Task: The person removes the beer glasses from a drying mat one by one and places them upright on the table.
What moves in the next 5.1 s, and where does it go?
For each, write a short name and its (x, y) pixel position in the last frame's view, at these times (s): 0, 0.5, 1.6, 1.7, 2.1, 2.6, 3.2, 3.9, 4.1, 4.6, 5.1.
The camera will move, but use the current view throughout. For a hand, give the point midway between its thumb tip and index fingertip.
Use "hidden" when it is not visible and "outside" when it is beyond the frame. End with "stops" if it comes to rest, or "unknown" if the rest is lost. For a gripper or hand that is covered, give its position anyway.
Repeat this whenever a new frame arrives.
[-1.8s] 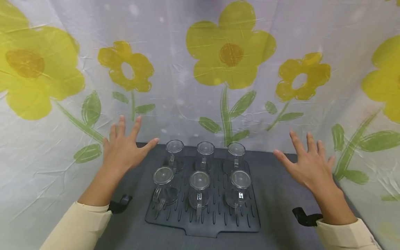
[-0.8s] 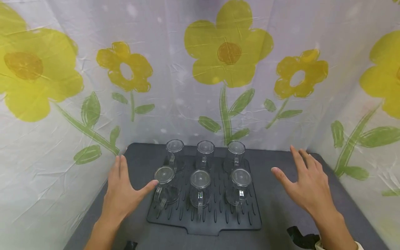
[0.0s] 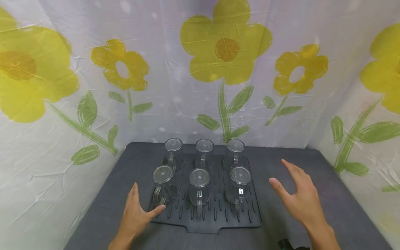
clear beer mug: (238, 185) (238, 185) (238, 185) (238, 185) (238, 185) (238, 185) (245, 183) (250, 182) (252, 181) (256, 182) (256, 184)
left hand: (146, 193) (148, 200) (154, 206) (154, 206) unknown
right hand: (272, 169) (263, 177) (244, 191) (243, 192) (237, 193) (233, 196) (244, 194) (244, 200) (244, 200) (243, 203) (240, 207)

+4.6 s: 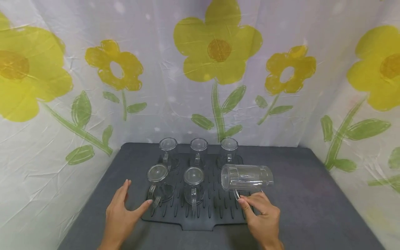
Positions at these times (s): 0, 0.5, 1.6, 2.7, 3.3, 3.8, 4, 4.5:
clear beer mug: (247, 177) (247, 178) (235, 183) (228, 176) (229, 177) (237, 175) (244, 172) (258, 162)
left hand: (137, 188) (167, 174) (212, 179) (206, 181) (210, 188) (211, 187) (210, 187) (180, 187)
right hand: (235, 199) (233, 202) (223, 208) (246, 190) (245, 190) (247, 195) (250, 192) (260, 181)

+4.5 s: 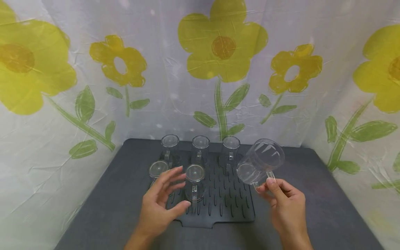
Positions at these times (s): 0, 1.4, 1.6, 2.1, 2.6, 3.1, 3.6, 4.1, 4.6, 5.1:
clear beer mug: (260, 162) (271, 146) (271, 147) (268, 147) (266, 152) stops
left hand: (181, 184) (144, 197) (146, 198) (149, 201) stops
right hand: (262, 180) (271, 158) (270, 158) (267, 157) (265, 160) (265, 161) (265, 160) (278, 159) (276, 163) (258, 173)

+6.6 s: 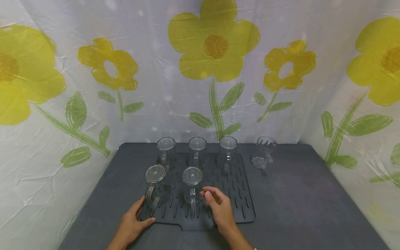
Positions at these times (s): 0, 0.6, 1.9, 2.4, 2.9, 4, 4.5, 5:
clear beer mug: (193, 185) (193, 185) (203, 183) (216, 179) (223, 178) (235, 178) stops
left hand: (147, 207) (147, 207) (147, 207) (147, 207) (147, 207) (141, 199) (138, 183) (171, 177)
right hand: (201, 189) (194, 193) (197, 195) (210, 194) (218, 196) (223, 200) (222, 201) (219, 205)

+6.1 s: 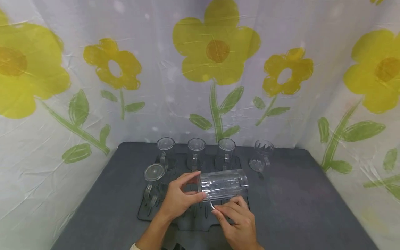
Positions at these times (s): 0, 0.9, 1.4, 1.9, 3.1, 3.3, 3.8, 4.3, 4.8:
clear beer mug: (223, 185) (222, 182) (220, 179) (219, 180) (237, 172) (244, 169) (254, 166) (267, 158) (284, 152)
left hand: (200, 182) (199, 183) (202, 188) (204, 190) (195, 182) (180, 181) (137, 178) (131, 188) (139, 197)
right hand: (210, 209) (232, 197) (234, 190) (221, 192) (235, 190) (241, 187) (253, 182) (268, 172) (283, 165)

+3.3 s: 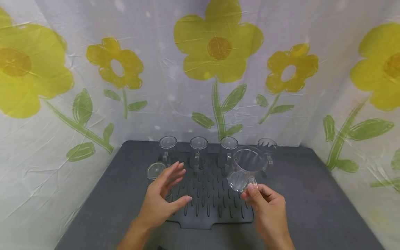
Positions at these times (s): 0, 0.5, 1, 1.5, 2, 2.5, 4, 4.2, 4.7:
clear beer mug: (246, 169) (255, 165) (270, 157) (287, 151) (297, 146) (297, 147) (288, 157) stops
left hand: (181, 180) (139, 177) (133, 187) (142, 195) (148, 202) stops
right hand: (243, 186) (255, 182) (270, 172) (286, 165) (298, 158) (297, 156) (289, 163) (289, 163) (298, 160)

